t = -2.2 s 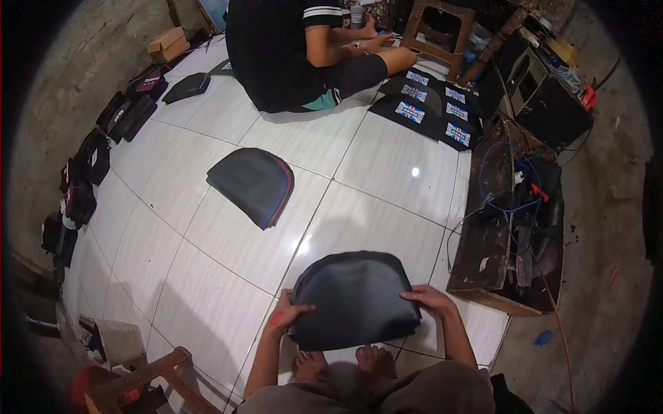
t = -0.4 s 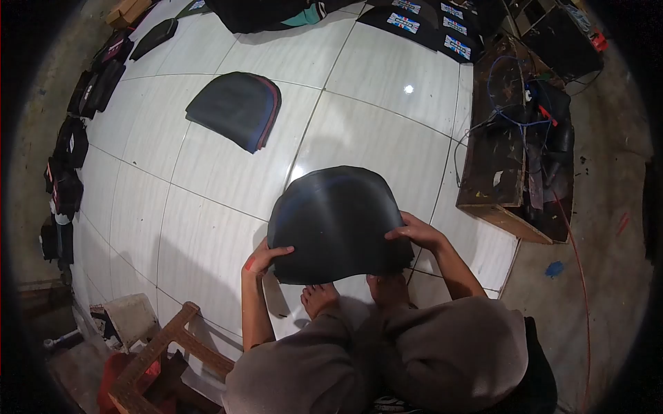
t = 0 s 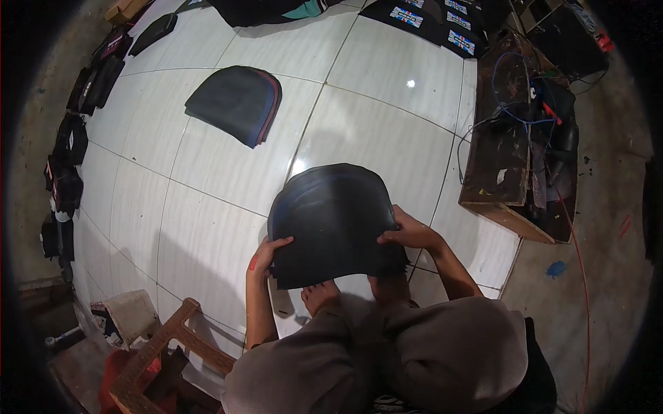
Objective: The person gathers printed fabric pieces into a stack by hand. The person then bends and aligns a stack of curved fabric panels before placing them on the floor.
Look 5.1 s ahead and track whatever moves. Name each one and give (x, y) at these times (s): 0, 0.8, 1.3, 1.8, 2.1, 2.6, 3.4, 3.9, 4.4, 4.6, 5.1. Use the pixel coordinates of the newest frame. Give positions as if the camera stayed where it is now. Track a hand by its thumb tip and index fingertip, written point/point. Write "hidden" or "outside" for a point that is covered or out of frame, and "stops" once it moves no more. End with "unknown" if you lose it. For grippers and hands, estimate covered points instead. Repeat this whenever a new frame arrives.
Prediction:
stack of black curved fabric panels: (335, 226) (337, 223) (335, 211) (331, 201) (326, 196) (325, 195) (318, 186) (322, 189) (325, 203) (330, 203) (338, 213)
left hand: (292, 234)/(289, 227) (286, 237)/(292, 233) (292, 248)/(283, 230) (306, 230)/(285, 203) (294, 224)/(268, 197) (291, 224)/(280, 204) (294, 216)/(279, 203) (298, 219)/(275, 201) (293, 223)/(277, 203) (292, 210)/(280, 191) (298, 236)/(296, 225)
right hand: (378, 235)/(376, 210) (381, 225)/(374, 219) (376, 236)/(386, 208) (370, 217)/(382, 181) (374, 216)/(391, 177) (369, 211)/(375, 180) (368, 201)/(370, 174) (370, 219)/(384, 177) (369, 207)/(378, 177) (366, 194)/(370, 178) (382, 210)/(379, 218)

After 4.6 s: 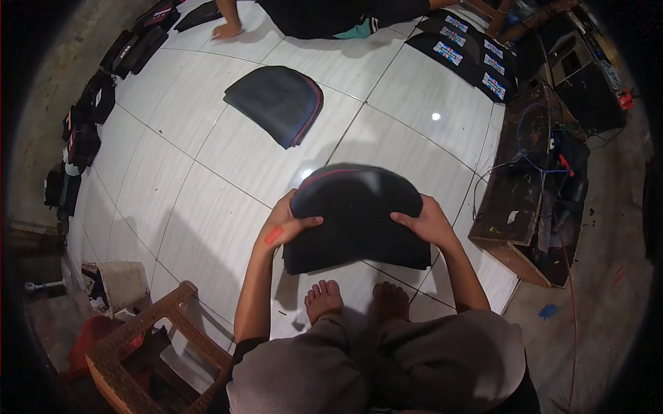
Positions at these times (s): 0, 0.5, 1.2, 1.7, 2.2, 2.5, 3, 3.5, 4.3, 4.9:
stack of black curved fabric panels: (356, 215) (358, 227) (362, 209) (362, 214) (355, 201) (359, 214) (362, 216) (358, 239) (353, 233) (349, 227)
left hand: (320, 214)/(311, 194) (318, 241)/(316, 231) (323, 242)/(318, 225) (329, 231)/(308, 201) (326, 220)/(309, 201) (329, 232)/(312, 197) (330, 234)/(323, 215) (330, 231)/(309, 211) (315, 262)/(302, 240) (320, 235)/(309, 214)
right hand: (392, 212)/(396, 199) (400, 231)/(394, 239) (394, 244)/(400, 228) (403, 232)/(425, 208) (398, 229)/(404, 200) (398, 232)/(407, 205) (395, 247)/(413, 211) (388, 229)/(395, 214) (388, 280)/(392, 271) (389, 244)/(407, 212)

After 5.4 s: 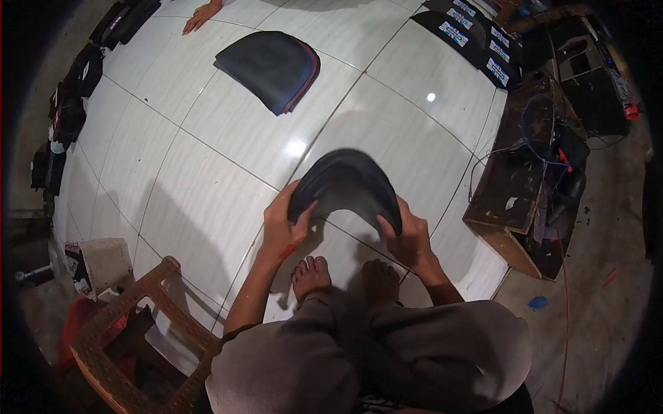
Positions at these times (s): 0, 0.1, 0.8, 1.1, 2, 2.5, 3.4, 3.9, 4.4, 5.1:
stack of black curved fabric panels: (345, 183) (346, 183) (343, 189) (345, 191) (342, 193) (340, 199) (345, 185) (345, 183) (341, 206) (341, 206)
left hand: (312, 201)/(300, 178) (315, 206)/(302, 178) (294, 196)/(297, 193) (283, 196)/(284, 193) (302, 212)/(297, 204) (304, 223)/(303, 213) (314, 207)/(299, 193) (315, 203)/(303, 181) (257, 165)/(230, 150) (259, 164)/(228, 149)
right hand: (381, 215)/(393, 190) (383, 218)/(398, 191) (381, 218)/(400, 190) (383, 212)/(404, 184) (384, 200)/(389, 192) (378, 219)/(375, 214) (385, 214)/(395, 199) (387, 206)/(397, 189) (374, 150)/(388, 135) (289, 68)/(312, 63)

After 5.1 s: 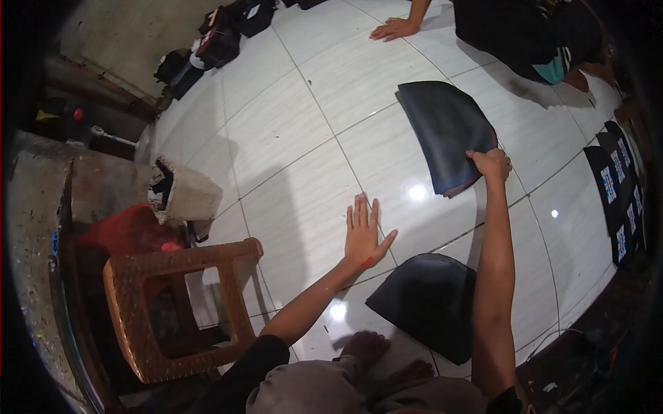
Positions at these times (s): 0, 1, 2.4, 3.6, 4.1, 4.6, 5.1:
stack of curved fabric panels with red and blue edges: (446, 135) (447, 201) (492, 224) stops
left hand: (395, 230)/(375, 197) (356, 174)/(396, 177) (460, 224)/(457, 213) (460, 222)/(453, 214) (458, 220)/(452, 212) unknown
right hand: (470, 152)/(490, 157) (490, 213)/(484, 202) (508, 262)/(510, 258) (515, 255)/(518, 251) (510, 261)/(516, 258) stops

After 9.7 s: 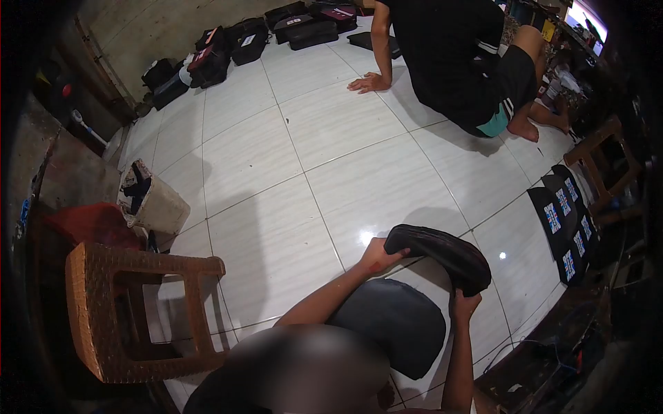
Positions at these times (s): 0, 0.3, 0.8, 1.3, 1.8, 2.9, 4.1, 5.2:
stack of curved fabric panels with red and blue edges: (443, 249) (443, 249) (439, 252) (441, 250) (444, 247) (451, 257) (396, 328) (394, 329)
left hand: (408, 248)/(404, 239) (408, 248)/(404, 239) (408, 250)/(404, 244) (403, 248)/(403, 247) (408, 250)/(403, 249) (413, 262)/(402, 258) (362, 313)/(342, 301) (369, 315)/(351, 299)
right hand: (459, 281)/(463, 274) (459, 281)/(464, 274) (456, 285)/(461, 282) (458, 283)/(461, 280) (457, 286)/(454, 293) (463, 299)/(464, 305) (433, 353)/(439, 352) (426, 346)/(433, 342)

